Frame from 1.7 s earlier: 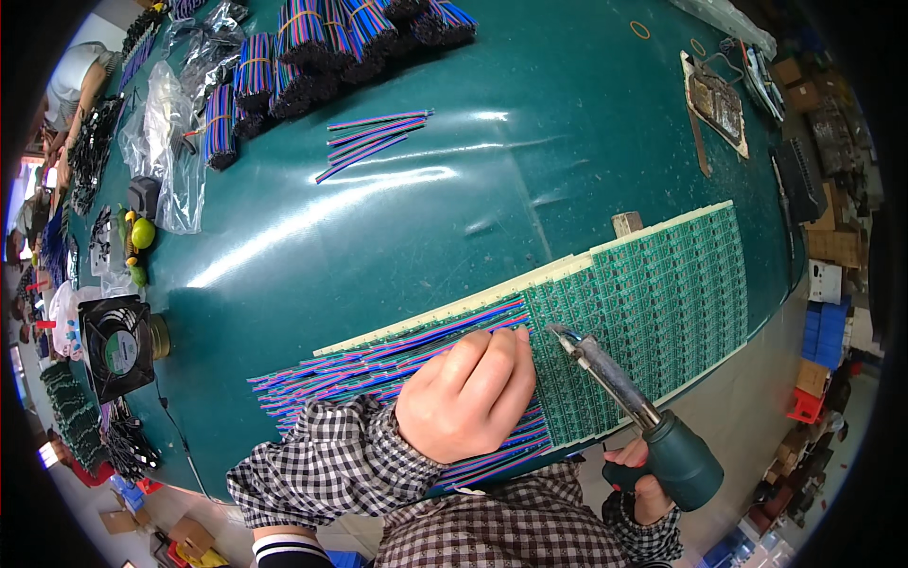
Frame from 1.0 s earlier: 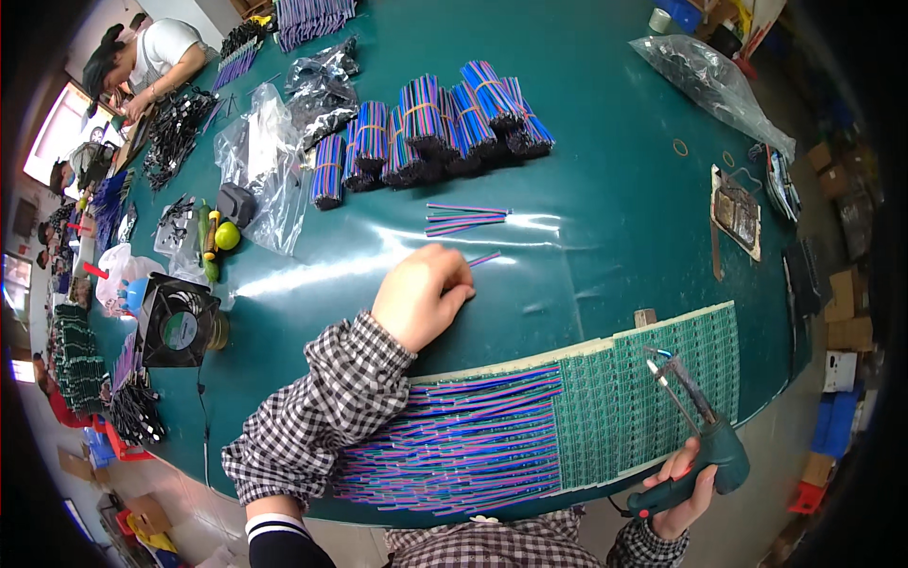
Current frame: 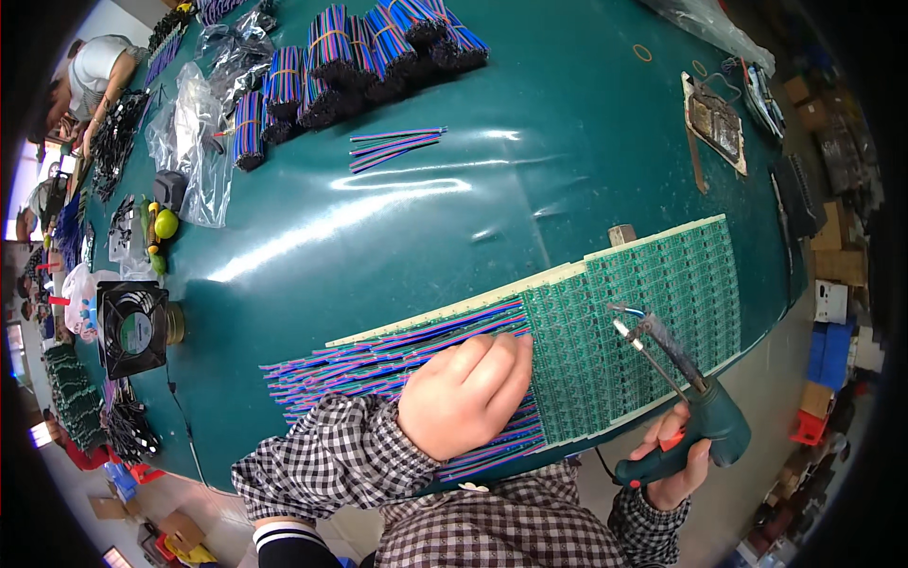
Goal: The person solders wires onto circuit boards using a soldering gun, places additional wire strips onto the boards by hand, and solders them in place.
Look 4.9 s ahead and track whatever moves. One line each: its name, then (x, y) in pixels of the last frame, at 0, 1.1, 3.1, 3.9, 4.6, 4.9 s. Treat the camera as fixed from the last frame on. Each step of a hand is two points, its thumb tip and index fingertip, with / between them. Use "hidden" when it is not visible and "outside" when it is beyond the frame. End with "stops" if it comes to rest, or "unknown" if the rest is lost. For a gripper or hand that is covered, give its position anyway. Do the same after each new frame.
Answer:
green soldering gun: (709, 406) (658, 447) (662, 450) stops
right hand: (705, 447)/(675, 398) (613, 491)/(621, 453) (607, 495)/(624, 451) (610, 490)/(618, 452) (608, 495)/(634, 445) (615, 492)/(639, 440)

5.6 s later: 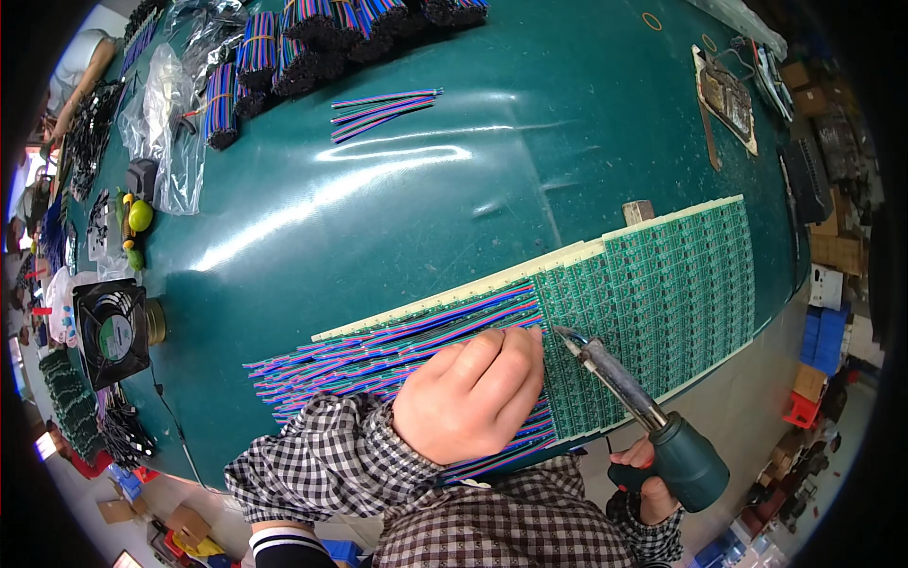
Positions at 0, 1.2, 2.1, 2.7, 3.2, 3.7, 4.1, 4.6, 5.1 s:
right hand: (625, 485)/(643, 433) (628, 484)/(633, 444) (644, 483)/(634, 453) (623, 484)/(625, 447) (620, 486)/(616, 455) (631, 491)/(623, 451) (618, 488)/(619, 458) (631, 488)/(622, 457) (608, 490)/(615, 457)

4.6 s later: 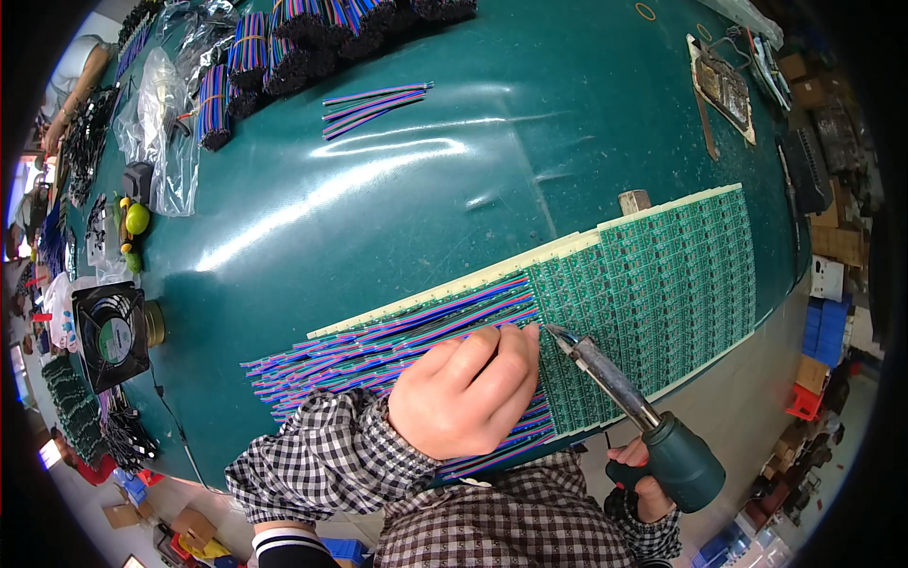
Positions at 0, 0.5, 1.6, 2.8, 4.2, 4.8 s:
green soldering gun: (671, 443) (670, 443) hidden (748, 367) (715, 413) (703, 423)
multicolored wire strip: (369, 116) (369, 116) hidden (415, 178) hidden hidden
left hand: (496, 369)/(527, 334) (494, 367)/(523, 335) (382, 134)/(370, 130) (410, 178)/(394, 171) (513, 380)/(530, 340) (508, 383)/(536, 335)
right hand: (632, 483)/(623, 451) (609, 485)/(616, 451) (742, 393)/(751, 352) (752, 397)/(723, 361) (703, 464)/(682, 402) (687, 475)/(663, 419)

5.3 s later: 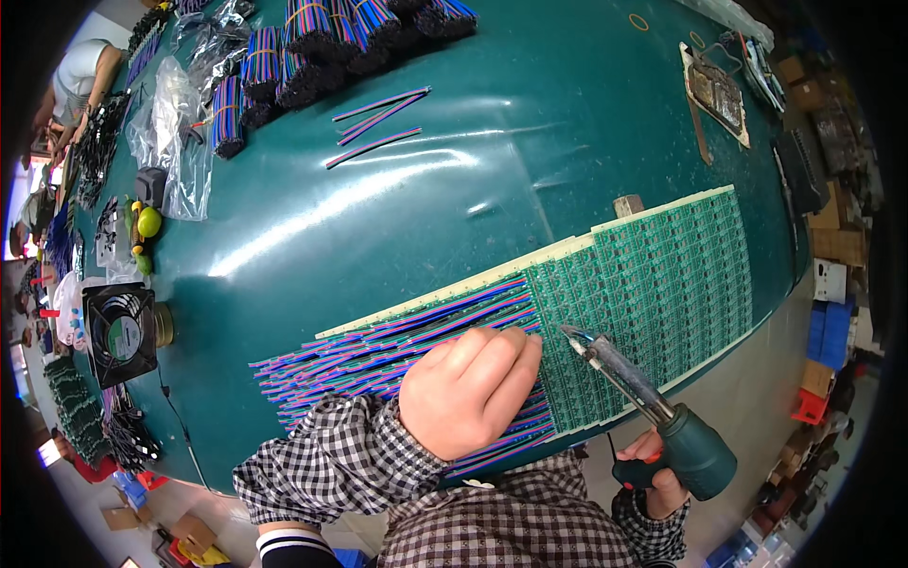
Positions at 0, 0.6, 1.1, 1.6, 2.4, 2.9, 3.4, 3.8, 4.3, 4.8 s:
green soldering gun: (685, 435) (678, 437) (677, 438) (672, 439) (673, 439) (825, 216) hidden (712, 415) (680, 431) (684, 435)
right hand: (659, 478)/(645, 432) (632, 482)/(643, 431) (631, 484)/(640, 433) (623, 482)/(629, 447) (637, 480)/(633, 443) (815, 226)/(812, 213) unknown

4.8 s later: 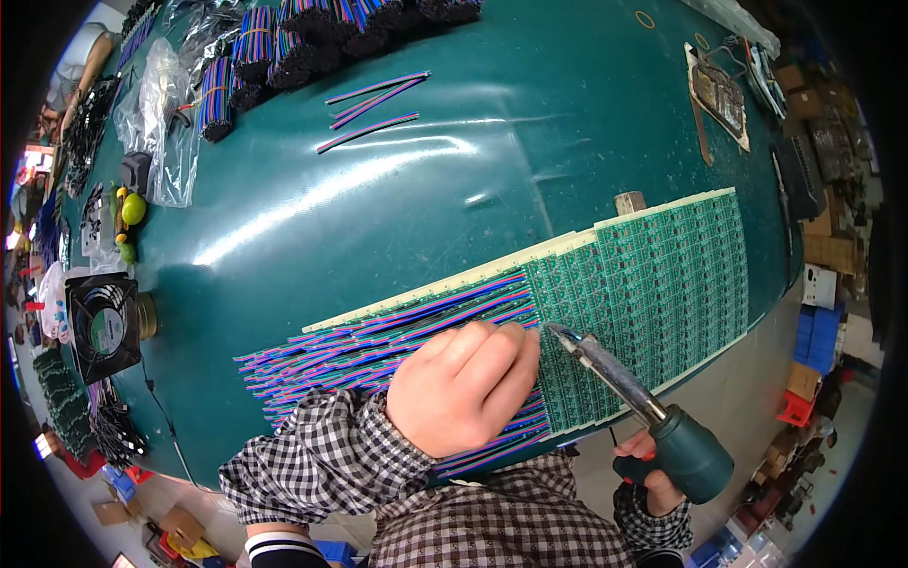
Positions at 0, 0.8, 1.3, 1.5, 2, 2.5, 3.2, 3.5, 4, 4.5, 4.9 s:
right hand: (629, 479)/(624, 446) (634, 487)/(648, 423) (628, 484)/(623, 449) (625, 483)/(624, 448) (624, 481)/(628, 440) (629, 486)/(627, 450) (621, 487)/(622, 457) (614, 487)/(619, 454) (633, 484)/(623, 448) (617, 488)/(619, 457) (614, 491)/(617, 458)

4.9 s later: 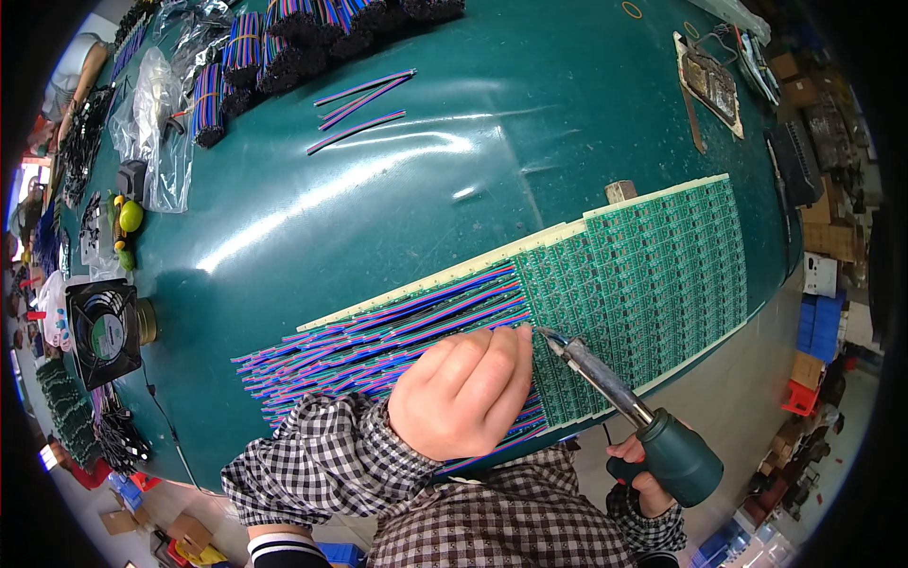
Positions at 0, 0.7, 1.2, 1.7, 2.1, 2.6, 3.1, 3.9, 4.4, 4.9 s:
green soldering gun: (665, 439) (677, 437) (740, 370) (730, 344) (719, 352) (725, 354) (828, 323) (790, 309) (742, 328) (741, 338)
multicolored wire strip: (356, 128) (356, 128) (356, 128) (396, 167) (373, 170) (426, 281) (462, 305) (331, 364) (468, 331) (468, 342)
right hand: (615, 485)/(618, 451) (644, 478)/(632, 446) (740, 401)/(710, 364) (732, 370)/(699, 337) (713, 379)/(687, 348) (724, 374)/(691, 349) (832, 358)/(813, 321) (802, 324)/(777, 303) (749, 349)/(703, 310) (724, 358)/(704, 324)

